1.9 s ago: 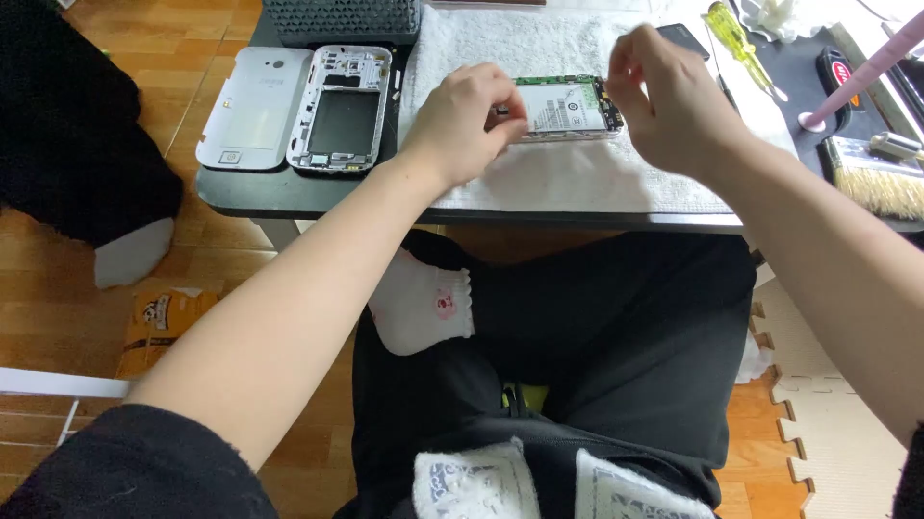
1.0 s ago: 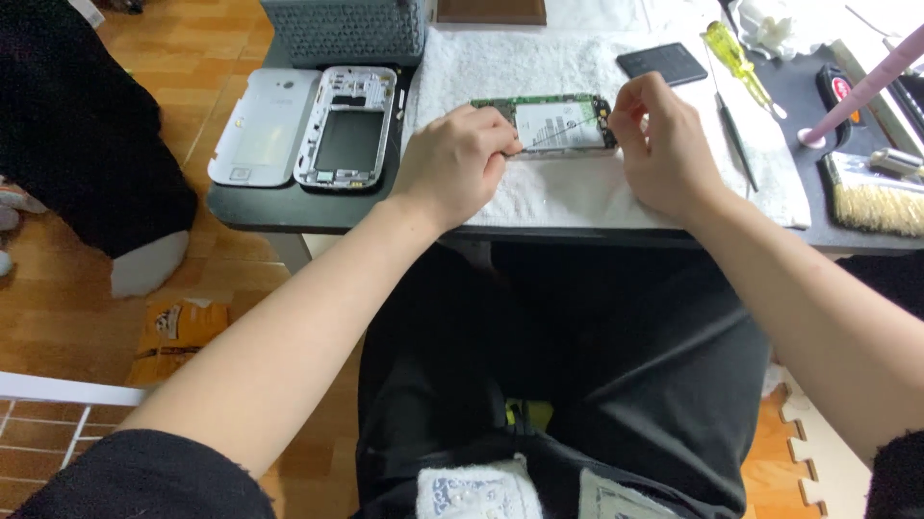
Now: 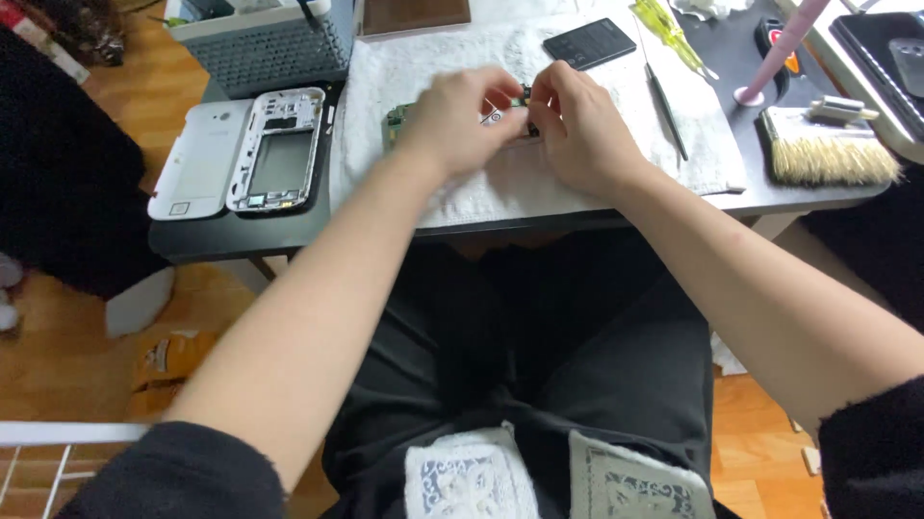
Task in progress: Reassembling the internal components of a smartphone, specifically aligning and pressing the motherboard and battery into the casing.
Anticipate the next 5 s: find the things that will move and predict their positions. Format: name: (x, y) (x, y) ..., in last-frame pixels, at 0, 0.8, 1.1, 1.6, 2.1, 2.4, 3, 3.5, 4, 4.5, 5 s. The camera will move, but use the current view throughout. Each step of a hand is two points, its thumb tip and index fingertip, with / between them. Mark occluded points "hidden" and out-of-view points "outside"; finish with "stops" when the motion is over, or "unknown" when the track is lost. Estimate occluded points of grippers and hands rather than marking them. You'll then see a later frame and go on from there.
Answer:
thin black antenna cable: (501, 112) (556, 129) (576, 135) (576, 135) (575, 136) (575, 136) (575, 136) (575, 137) (575, 135) hidden hidden
left hand: (525, 113)/(522, 99) (563, 117)/(561, 127) (566, 121)/(559, 133) (572, 124)/(559, 138) (571, 124)/(560, 135) (573, 127)/(558, 136) (572, 129)/(556, 138) (573, 129)/(557, 138) (567, 123)/(558, 136) stops
right hand: (541, 107)/(539, 107) (589, 125)/(594, 140) (587, 127)/(587, 145) (585, 126)/(586, 145) (586, 124)/(592, 143) (584, 123)/(592, 145) (587, 125)/(591, 142) (585, 129)/(587, 141) stops

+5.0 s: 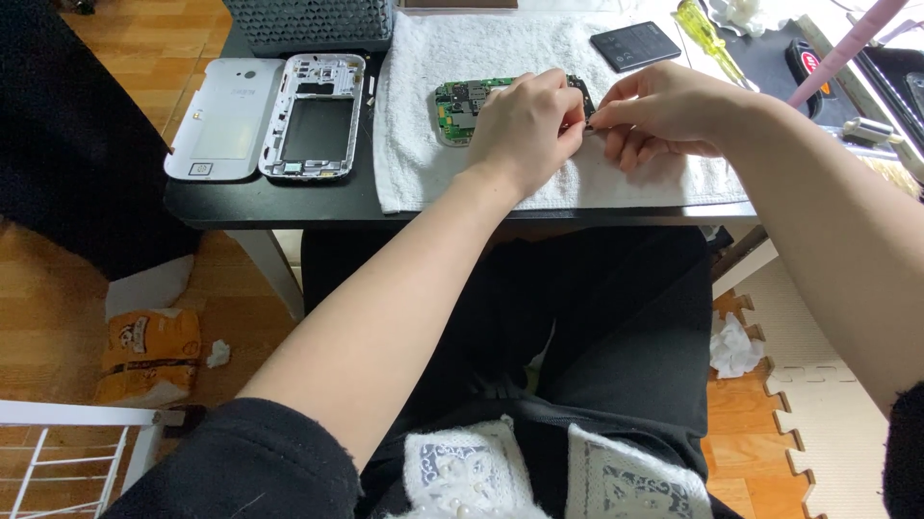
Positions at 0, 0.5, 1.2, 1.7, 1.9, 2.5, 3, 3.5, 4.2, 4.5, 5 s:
left hand: (575, 118)/(566, 136) (576, 117)/(565, 135) (578, 118)/(566, 135) (571, 121)/(558, 138) (574, 124)/(563, 138) (567, 128)/(568, 136) (571, 118)/(565, 135) (569, 116)/(565, 130) (570, 118)/(563, 132) (567, 118)/(563, 134) (557, 133)/(565, 134)
right hand: (596, 121)/(593, 140) (593, 123)/(598, 133) (587, 128)/(595, 132) (587, 126)/(604, 133) (585, 130)/(616, 128) (593, 122)/(604, 103) (606, 121)/(598, 118) (603, 128)/(591, 126) (602, 131)/(589, 128) (602, 129)/(598, 142) (598, 134)/(594, 144)

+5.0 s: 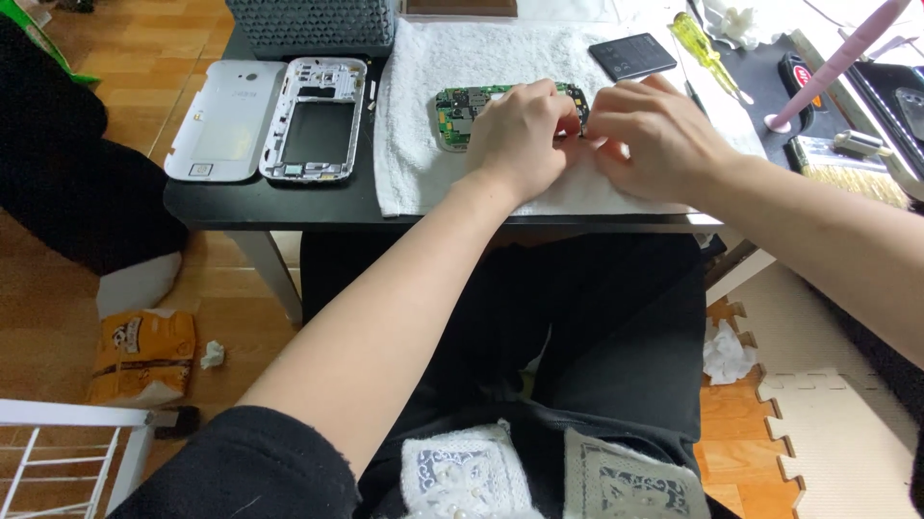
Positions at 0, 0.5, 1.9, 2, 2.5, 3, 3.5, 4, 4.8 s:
left hand: (559, 137)/(567, 139) (573, 125)/(568, 136) (576, 125)/(569, 134) (575, 124)/(569, 134) (573, 124)/(568, 134) (574, 123)/(567, 135) (575, 124)/(568, 136) (566, 124)/(567, 136) (563, 126)/(565, 142)
right hand: (599, 139)/(596, 149) (618, 128)/(597, 132) (611, 134)/(593, 141) (614, 134)/(593, 141) (609, 131)/(600, 145) (612, 132)/(588, 127) (605, 134)/(598, 145) (599, 102)/(602, 102) (642, 62)/(641, 59)

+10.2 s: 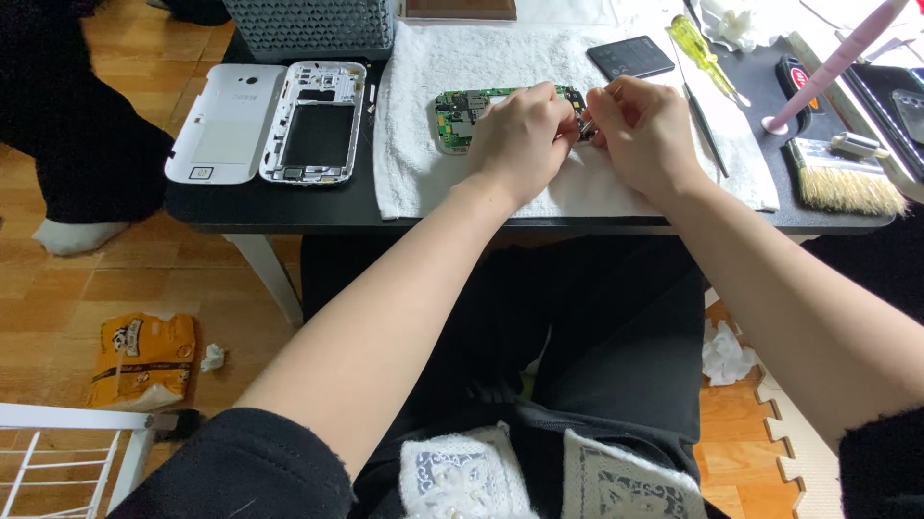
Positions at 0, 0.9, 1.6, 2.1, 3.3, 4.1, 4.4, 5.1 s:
small metal tweezers: (588, 130) (587, 129) hidden hidden (630, 95) hidden hidden hidden
left hand: (569, 127)/(564, 140) (562, 130)/(563, 143) (562, 133)/(556, 142) (568, 140)/(558, 144) (554, 118)/(547, 129) (565, 135)/(563, 144) (565, 134)/(558, 143) (557, 126)/(554, 139)
right hand: (590, 97)/(589, 122) (594, 94)/(593, 127) (590, 144)/(572, 136) (596, 139)/(591, 133) (597, 139)/(587, 133) (596, 145)/(584, 139) (594, 142)/(583, 140) (597, 137)/(580, 140)

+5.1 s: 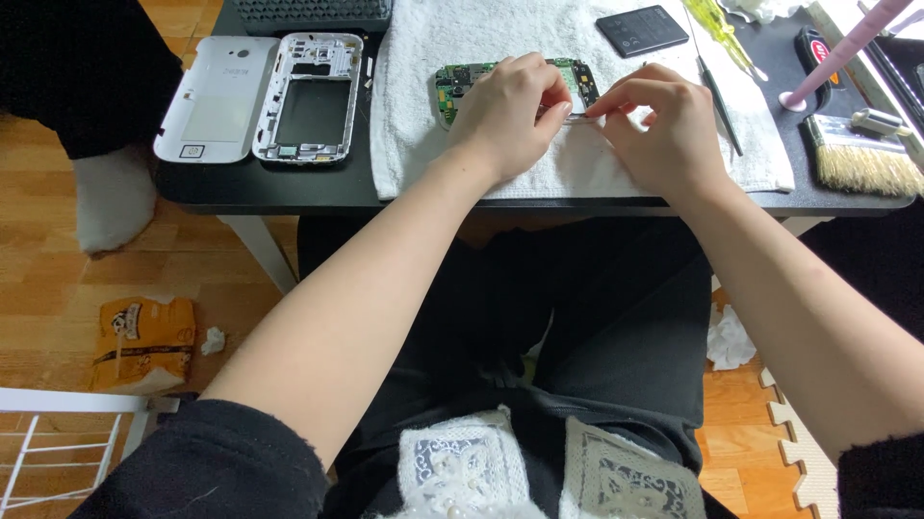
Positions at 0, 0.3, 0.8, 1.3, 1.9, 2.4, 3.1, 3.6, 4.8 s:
left hand: (563, 101)/(560, 115) (564, 102)/(559, 112) (562, 99)/(557, 109) (566, 97)/(560, 106) (566, 100)/(560, 109) (564, 104)/(560, 116) (559, 99)/(558, 112) (556, 101)/(554, 112) (547, 107)/(538, 118)
right hand: (605, 113)/(588, 117) (609, 112)/(588, 115) (618, 111)/(588, 114) (622, 110)/(590, 113) (623, 111)/(589, 115) (617, 110)/(589, 119) (624, 108)/(590, 121) (622, 112)/(590, 122) (605, 114)/(587, 128)

